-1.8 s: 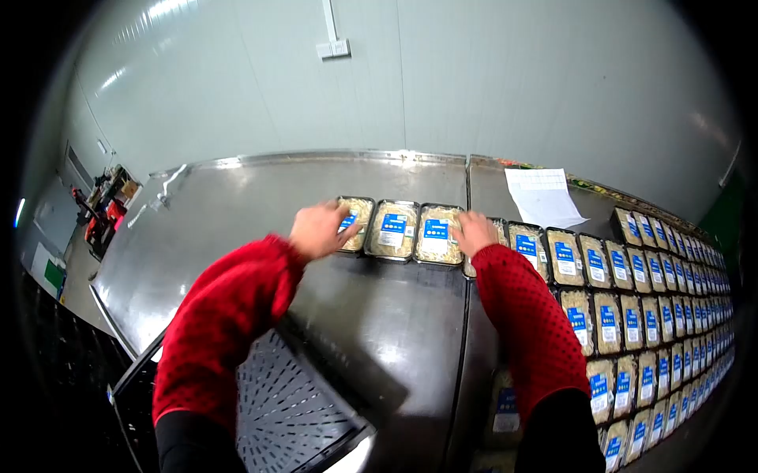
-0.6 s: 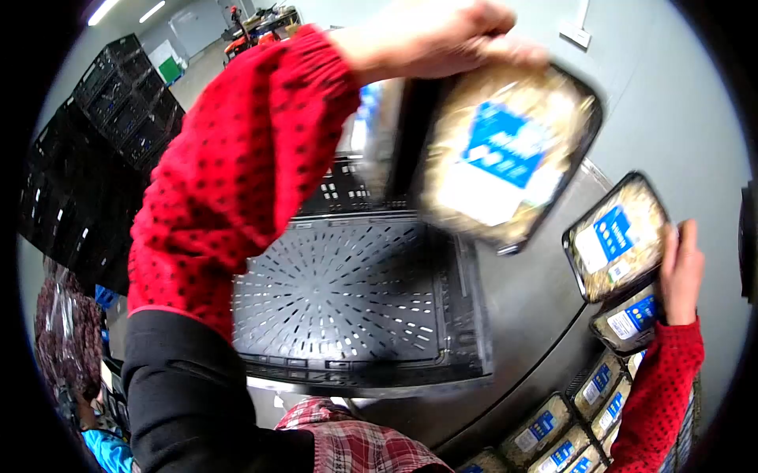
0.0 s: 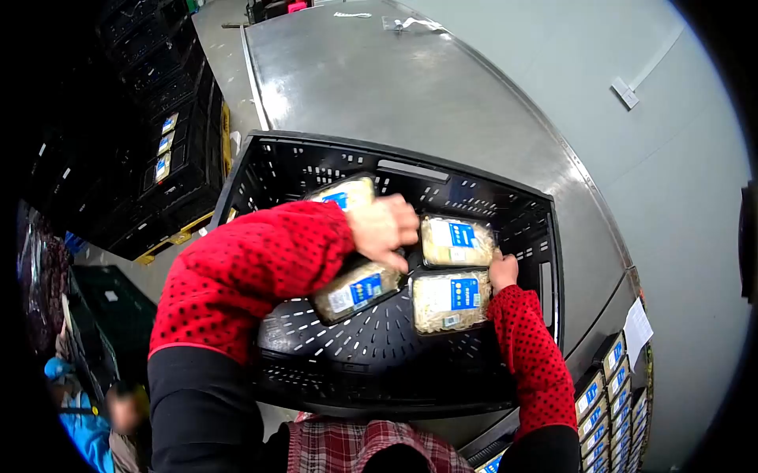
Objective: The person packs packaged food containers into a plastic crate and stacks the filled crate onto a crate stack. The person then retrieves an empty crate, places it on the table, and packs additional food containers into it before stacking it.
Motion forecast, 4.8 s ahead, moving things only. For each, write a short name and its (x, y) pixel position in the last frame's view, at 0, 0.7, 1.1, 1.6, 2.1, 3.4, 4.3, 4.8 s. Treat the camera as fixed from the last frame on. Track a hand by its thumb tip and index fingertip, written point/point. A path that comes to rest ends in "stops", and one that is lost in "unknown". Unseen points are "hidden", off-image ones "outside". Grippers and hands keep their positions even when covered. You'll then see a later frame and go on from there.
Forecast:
black perforated plastic crate: (391, 278) (391, 278) (391, 278) (410, 310) (427, 384) (418, 362) stops
food tray with blue label: (341, 199) (338, 225) (312, 217) (311, 365) stops
food tray with blue label: (358, 291) (365, 293) (399, 228) (417, 330) stops
food tray with blue label: (457, 241) (487, 269) stops
food tray with blue label: (451, 302) (456, 334) (456, 334) (456, 334) (502, 363) (507, 342) stops
food tray with blue label: hidden hidden hidden outside outside (476, 465) outside (360, 413)
food tray with blue label: hidden hidden hidden hidden (541, 470) (544, 444) outside (441, 445)
left hand: (400, 268)/(404, 237) (313, 247)/(319, 187) (287, 208)/(295, 191) (381, 466)/(369, 451) outside/(434, 471) outside/(448, 463) outside (351, 440)/(354, 410)
right hand: (494, 248)/(498, 260) (400, 281)/(392, 272) (436, 212)/(434, 206) (445, 452)/(462, 432) (492, 404)/(472, 394) (561, 412)/(583, 396) outside (470, 445)/(466, 435)

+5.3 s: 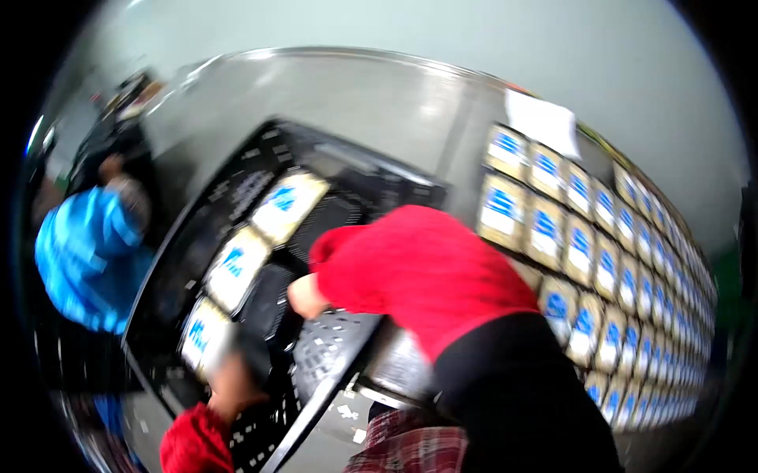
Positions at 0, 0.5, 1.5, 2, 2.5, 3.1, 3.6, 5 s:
food tray with blue label: (269, 305) (283, 295) stops
food tray with blue label: (507, 150) (507, 150) (522, 109) (221, 286) (275, 412) (280, 409) stops
food tray with blue label: (546, 169) (544, 160) (539, 142) (425, 103) (317, 343) (325, 327) (331, 323) (331, 323)
food tray with blue label: (578, 188) (578, 188) (575, 170) (517, 127) (442, 263) (383, 258) stops
food tray with blue label: (477, 368) (477, 368) (477, 368) (477, 368) (477, 368) (477, 368) (477, 368) outside
food tray with blue label: (510, 288) (510, 288) (510, 288) (510, 288) (510, 288) (510, 288) (510, 288) (226, 396)
food tray with blue label: (502, 210) (502, 210) (502, 210) (502, 210) hidden hidden (496, 202) (363, 143)
left hand: (266, 397)/(247, 344) (469, 362)/(453, 335) (503, 94)/(496, 86) (188, 270)/(172, 273) (249, 403)/(244, 397) (313, 389)/(315, 351) (359, 414)/(330, 374) (161, 397)/(143, 409)
right hand: (319, 309)/(317, 302) (549, 161)/(551, 164) (564, 131)/(568, 129) (457, 31)/(477, 32) (303, 320)/(322, 313) (341, 198)/(346, 186) (496, 203)/(488, 193) (224, 100)/(256, 103)

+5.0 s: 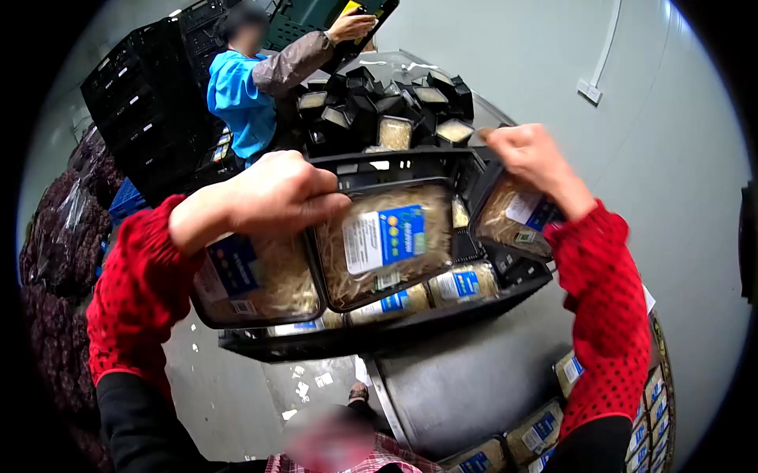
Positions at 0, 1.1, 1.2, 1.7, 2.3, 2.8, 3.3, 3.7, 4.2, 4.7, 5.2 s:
black perforated plastic crate: (385, 260) (399, 269) (388, 273) stops
food tray with blue label: (255, 278) (305, 221) stops
food tray with blue label: (385, 242) (386, 212) stops
food tray with blue label: (518, 215) (461, 234) (461, 234) (461, 234) (461, 234) (461, 234) (466, 215) (472, 216) (473, 252) (473, 231) (458, 210)
food tray with blue label: (484, 461) (484, 461) (484, 461) (490, 466) (491, 456) (309, 280) (292, 235) (292, 235) (292, 235) (299, 247) (303, 256)
food tray with blue label: (542, 430) (542, 430) (542, 430) (542, 430) (514, 433) (508, 425) (508, 425) (508, 425) (508, 425) (508, 425) (503, 434)
food tray with blue label: (577, 364) (577, 364) (577, 364) (583, 358) (566, 344) (491, 294) (482, 267) (467, 292) (473, 280) (479, 269) (469, 261)
left hand: (341, 208)/(306, 202) (379, 282)/(375, 260) (403, 364)/(396, 333) (481, 448)/(470, 445) (437, 396)/(396, 396) (330, 255)/(314, 251) (445, 254)/(427, 249) (454, 225)/(447, 224) (449, 231)/(447, 225) (450, 234)/(453, 212) (361, 292)/(354, 276)
right hand: (487, 136)/(492, 148) (403, 365)/(429, 346) (511, 369)/(524, 362) (540, 395)/(550, 388) (535, 409)/(565, 398) (452, 264)/(463, 250) (464, 198)/(475, 211) (443, 229)/(455, 242) (458, 294)/(455, 270) (461, 308)/(461, 305) (508, 414)/(501, 397)

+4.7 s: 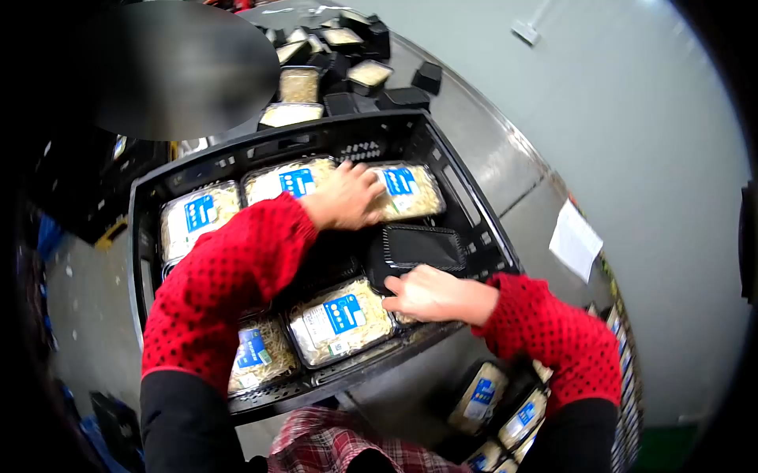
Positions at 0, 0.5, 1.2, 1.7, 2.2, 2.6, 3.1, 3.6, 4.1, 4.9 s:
black perforated plastic crate: (320, 260) (320, 260) (320, 260) (320, 260) (320, 260) (320, 260) (327, 256) (357, 303) (356, 327) (356, 327)
food tray with blue label: (403, 192) (378, 173) stops
food tray with blue label: (194, 281) (207, 278) (212, 281) (212, 281) (215, 283) (220, 303) (277, 382) (371, 466) stops
food tray with blue label: (478, 396) (474, 408) (313, 281) (321, 284) (392, 361) stops
food tray with blue label: (420, 252) (408, 244) (408, 244) (409, 239) (405, 234) (391, 227) (377, 203) stops
food tray with blue label: (558, 424) (558, 424) (558, 424) (558, 424) (558, 424) (558, 424) (558, 424) (558, 424) (533, 428) (529, 408)
left hand: (378, 209)/(379, 180) (284, 307)/(271, 289) (224, 254)/(216, 221) (289, 332)/(287, 261) (195, 283)/(199, 259) (225, 272)/(223, 270) (247, 309)/(256, 267) (333, 470)/(327, 470) outside/(484, 463) (501, 427)/(501, 416)
right hand: (406, 303)/(406, 300) (476, 390)/(465, 377) (350, 320)/(351, 318) (424, 276)/(404, 211) (427, 266)/(406, 212) (406, 245)/(386, 212) (324, 395)/(339, 352) (418, 460)/(436, 418) (537, 405)/(539, 400) (554, 368)/(560, 355)

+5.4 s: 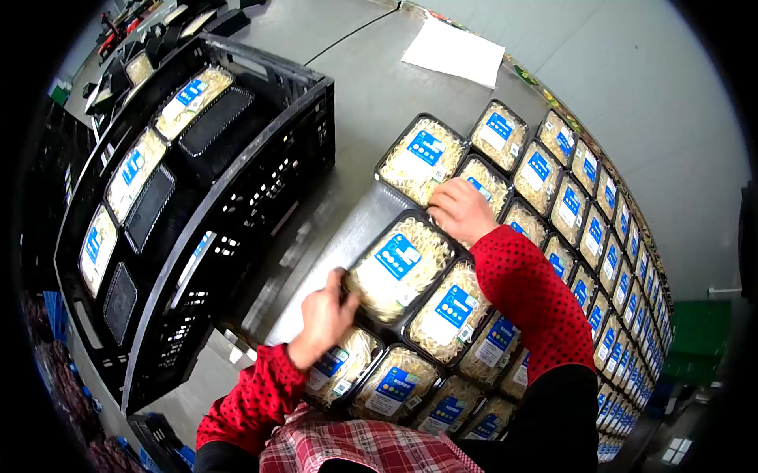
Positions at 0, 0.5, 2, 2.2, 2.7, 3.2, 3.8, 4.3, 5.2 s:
food tray with blue label: (340, 364) (338, 365) (126, 338) (147, 320) (151, 321) hidden hidden hidden (162, 330)
food tray with blue label: (399, 265) (401, 272) (173, 224) (203, 241) stops
food tray with blue label: (480, 189) (480, 192) (232, 68) (251, 70) (249, 136) stops
food tray with blue label: (422, 157) (413, 161) hidden hidden (413, 131) (413, 131) (374, 221) (403, 228) (304, 325)
food tray with blue label: (499, 134) (499, 134) (499, 134) (499, 134) (499, 134) (501, 135) (462, 151) (448, 160) (382, 252)
food tray with blue label: (558, 137) (558, 137) (558, 137) (558, 137) (558, 137) (558, 137) (558, 137) (554, 127) (453, 186)
left hand: (354, 294)/(341, 269) (359, 301)/(348, 296) (117, 263)/(132, 282) (131, 247)/(139, 260) (138, 263)/(129, 260) (349, 125)/(346, 110) (336, 226)/(329, 231) (413, 170)/(399, 172) (335, 260)/(317, 265)
right hand: (432, 210)/(436, 203) (409, 188)/(418, 159) (151, 184)/(166, 164) (159, 163)/(173, 147) (155, 190)/(171, 170) (480, 157)/(489, 149) (440, 174)/(435, 165) (529, 117)/(532, 116) (410, 180)/(432, 161)

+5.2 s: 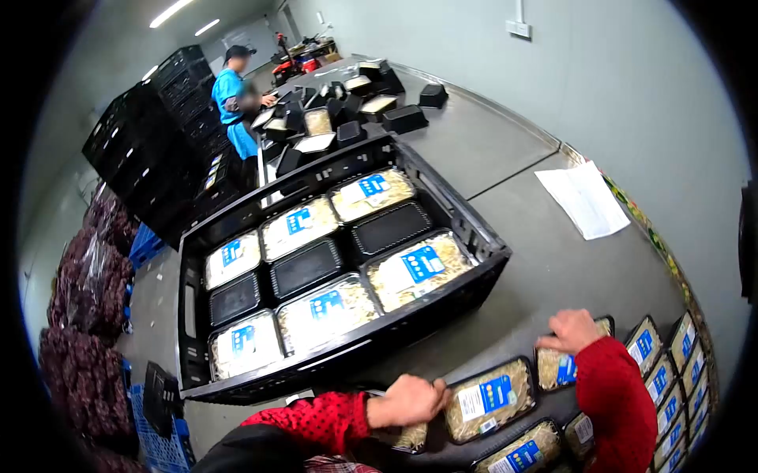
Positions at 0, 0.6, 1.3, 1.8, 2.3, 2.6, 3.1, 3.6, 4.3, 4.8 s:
black perforated plastic crate: (332, 272) (332, 272) (332, 272) (328, 295) (332, 345) (333, 352) (319, 380) (334, 383) stops
food tray with blue label: (397, 432) (139, 321) (203, 245) (210, 335) stops
food tray with blue label: (489, 400) (252, 255) (280, 214) (292, 289) stops
food tray with blue label: (568, 358) (425, 216) (375, 180) stops
food tray with blue label: (519, 453) (519, 453) (519, 453) (519, 453) (519, 453) (519, 453) (519, 453) (514, 459) (508, 471) outside
food tray with blue label: hidden hidden hidden (595, 429) (595, 429) (595, 429) (595, 429) (602, 418) (601, 412) hidden
left hand: (450, 395)/(433, 391) (154, 251)/(143, 254) (250, 264)/(246, 229) (200, 359)/(206, 369) (191, 427)/(200, 445) (200, 439)/(210, 458) outside outside outside outside
right hand: (537, 346)/(560, 333) (348, 160)/(351, 152) (316, 226)/(318, 208) (269, 423)/(302, 395) outside/(328, 453) outside/(345, 464) outside (534, 459)/(542, 437) (518, 468)/(547, 456) outside

